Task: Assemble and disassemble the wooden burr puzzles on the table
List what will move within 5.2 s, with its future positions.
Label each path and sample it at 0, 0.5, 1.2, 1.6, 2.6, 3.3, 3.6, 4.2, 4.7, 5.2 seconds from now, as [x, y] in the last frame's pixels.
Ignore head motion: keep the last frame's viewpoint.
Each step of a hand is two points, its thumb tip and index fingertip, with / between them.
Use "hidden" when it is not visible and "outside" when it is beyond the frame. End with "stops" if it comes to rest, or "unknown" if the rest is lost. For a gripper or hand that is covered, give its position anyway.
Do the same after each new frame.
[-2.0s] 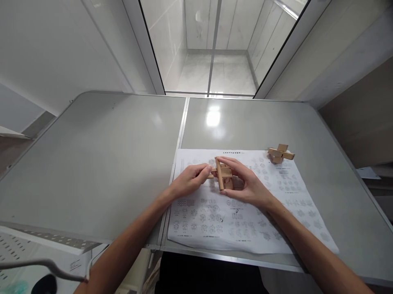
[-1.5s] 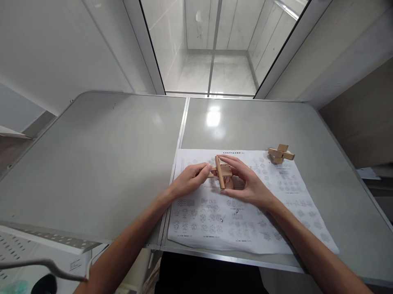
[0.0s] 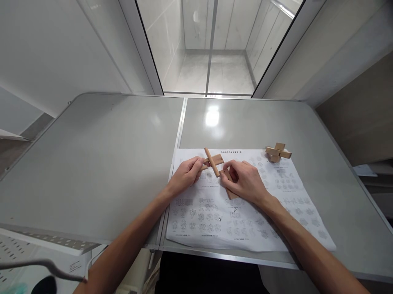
dark wooden cross burr puzzle: [212, 162] [209, 158] [203, 153] [201, 152] [217, 162] [218, 164] [220, 165] [218, 167] stops
dark slotted wooden plank: [229, 185] [232, 187] [230, 176] [228, 169] [236, 167] [230, 171] [230, 171] [228, 169] [223, 163] [219, 166]
left hand: [206, 158]/[201, 172] [206, 157]/[209, 164] [201, 155]/[204, 161] [199, 153]/[202, 159] [213, 164]/[219, 168] [218, 170]/[223, 175] [219, 171]/[224, 177] [219, 172]/[217, 183] [214, 167]/[210, 180] [215, 168]/[212, 180]
right hand: [223, 174]/[226, 174] [224, 179]/[224, 175] [230, 165]/[222, 160] [233, 166]/[233, 166] [235, 167]/[228, 167] [231, 172]/[221, 168] [231, 171]/[221, 168] [230, 170]/[220, 169] [231, 169]/[225, 157] [226, 173]/[220, 175]

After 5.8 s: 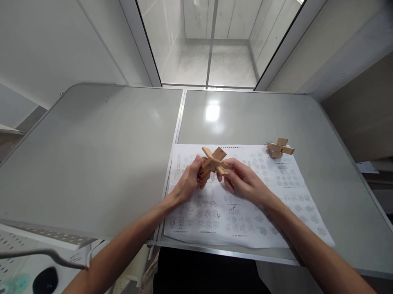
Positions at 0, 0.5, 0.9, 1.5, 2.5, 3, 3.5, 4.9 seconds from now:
dark wooden cross burr puzzle: [214, 161] [208, 173] [211, 170] [211, 164] [219, 165] [220, 163] [236, 144] [259, 136]
dark slotted wooden plank: [217, 165] [207, 180] [211, 174] [215, 169] [214, 161] [214, 159] [239, 142] [259, 133]
left hand: [202, 154]/[210, 178] [204, 154]/[203, 179] [203, 154]/[208, 178] [206, 159]/[204, 182] [221, 173]/[213, 186] [219, 174]/[217, 185] [215, 161]/[216, 176] [212, 161]/[207, 169]
right hand: [225, 170]/[219, 173] [219, 179]/[217, 186] [220, 178]/[216, 181] [220, 173]/[216, 178] [226, 168]/[220, 170] [226, 171]/[217, 167] [241, 153]/[241, 159] [237, 151]/[238, 156]

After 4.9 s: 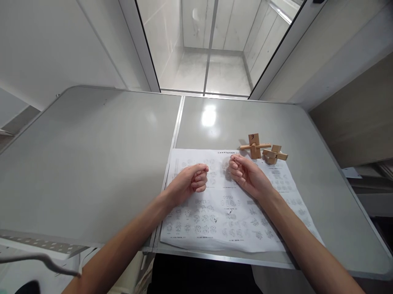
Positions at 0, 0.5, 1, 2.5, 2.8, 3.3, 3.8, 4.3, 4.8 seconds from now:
left hand: [210, 166]/[205, 174] [209, 165]/[204, 174] [208, 164]/[204, 173] [207, 162]/[196, 173] stops
right hand: [234, 156]/[235, 161] [234, 156]/[234, 160] [234, 155]/[234, 160] [279, 143]/[271, 162] [280, 144]/[273, 162] [276, 144]/[272, 160] [273, 144]/[269, 155] [272, 144]/[269, 154] [268, 143]/[262, 156]

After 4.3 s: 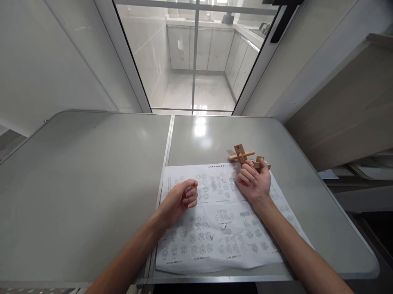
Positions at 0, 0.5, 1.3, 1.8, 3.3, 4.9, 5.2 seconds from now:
light notched wooden bar: [259, 161] [258, 160] [218, 195] [211, 200] [206, 194] [207, 197] [206, 199]
light notched wooden bar: [266, 166] [265, 163] [224, 191] [217, 196] [203, 192] stops
light wooden bar with marked end: hidden hidden [221, 186] [210, 192] [209, 191] [208, 186] [205, 189]
left hand: [198, 181]/[191, 190] [199, 181]/[191, 189] [213, 200]/[211, 181] [220, 216]/[218, 186] [218, 207]/[205, 185] [216, 208]/[207, 189] [217, 210]/[209, 191]
right hand: [258, 157]/[257, 167] [254, 158]/[250, 170] [211, 199]/[220, 204] [210, 206]/[221, 209] [210, 194]/[206, 192] [210, 203]/[202, 190] [208, 197]/[202, 195]

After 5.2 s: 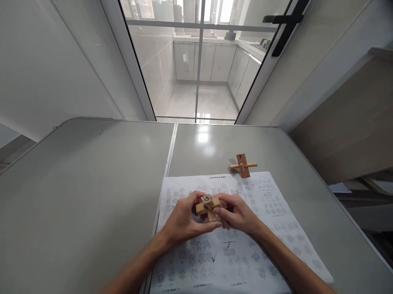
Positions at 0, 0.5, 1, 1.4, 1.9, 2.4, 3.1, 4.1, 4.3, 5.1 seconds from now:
light notched wooden bar: [209, 212] [193, 193] [174, 183] stops
light notched wooden bar: [204, 207] [214, 190] [211, 195] [205, 196] [214, 198] [222, 211] [161, 191] [172, 197] stops
light wooden bar with marked end: [208, 201] [219, 186] [215, 188] [209, 192] [211, 201] [239, 245] [226, 196] [215, 210] [212, 212] [170, 190]
left hand: [221, 226]/[212, 203] [198, 198]/[190, 184] [183, 183]/[173, 170] [205, 201]/[203, 209] [208, 203]/[203, 213] [213, 212]/[210, 218] [161, 189]/[152, 205] [213, 221]/[210, 193] [209, 219]/[208, 199] [168, 199]/[160, 183]
right hand: [211, 210]/[204, 207] [221, 190]/[226, 201] [218, 191]/[218, 201] [210, 200]/[211, 205] [216, 205]/[214, 217] [246, 241]/[245, 264] [222, 194]/[216, 203] [207, 213]/[213, 217] [207, 219]/[210, 222] [206, 218]/[203, 221]

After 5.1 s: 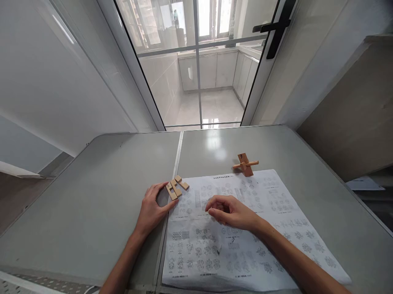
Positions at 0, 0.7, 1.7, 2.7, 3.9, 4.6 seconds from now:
dark wooden cross burr puzzle: [246, 165] [246, 165] [244, 165] [215, 189] [208, 212] [208, 213]
dark slotted wooden plank: [244, 162] [244, 162] [243, 162] [212, 187] [202, 210] [202, 212]
light notched wooden bar: [182, 182] [183, 181] [176, 179] stops
light notched wooden bar: [171, 191] [175, 188] [167, 186] stops
light wooden bar with marked end: [176, 188] [179, 184] [172, 182] [171, 179] stops
left hand: [176, 197]/[170, 183] [189, 190]/[178, 175] [181, 184]/[166, 173] [194, 200]/[190, 185] [214, 238]/[209, 197] [214, 240]/[209, 194]
right hand: [207, 212]/[207, 215] [207, 211]/[208, 215] [245, 167]/[239, 172] [218, 193]/[229, 207] [212, 206]/[217, 218] [213, 214]/[214, 218]

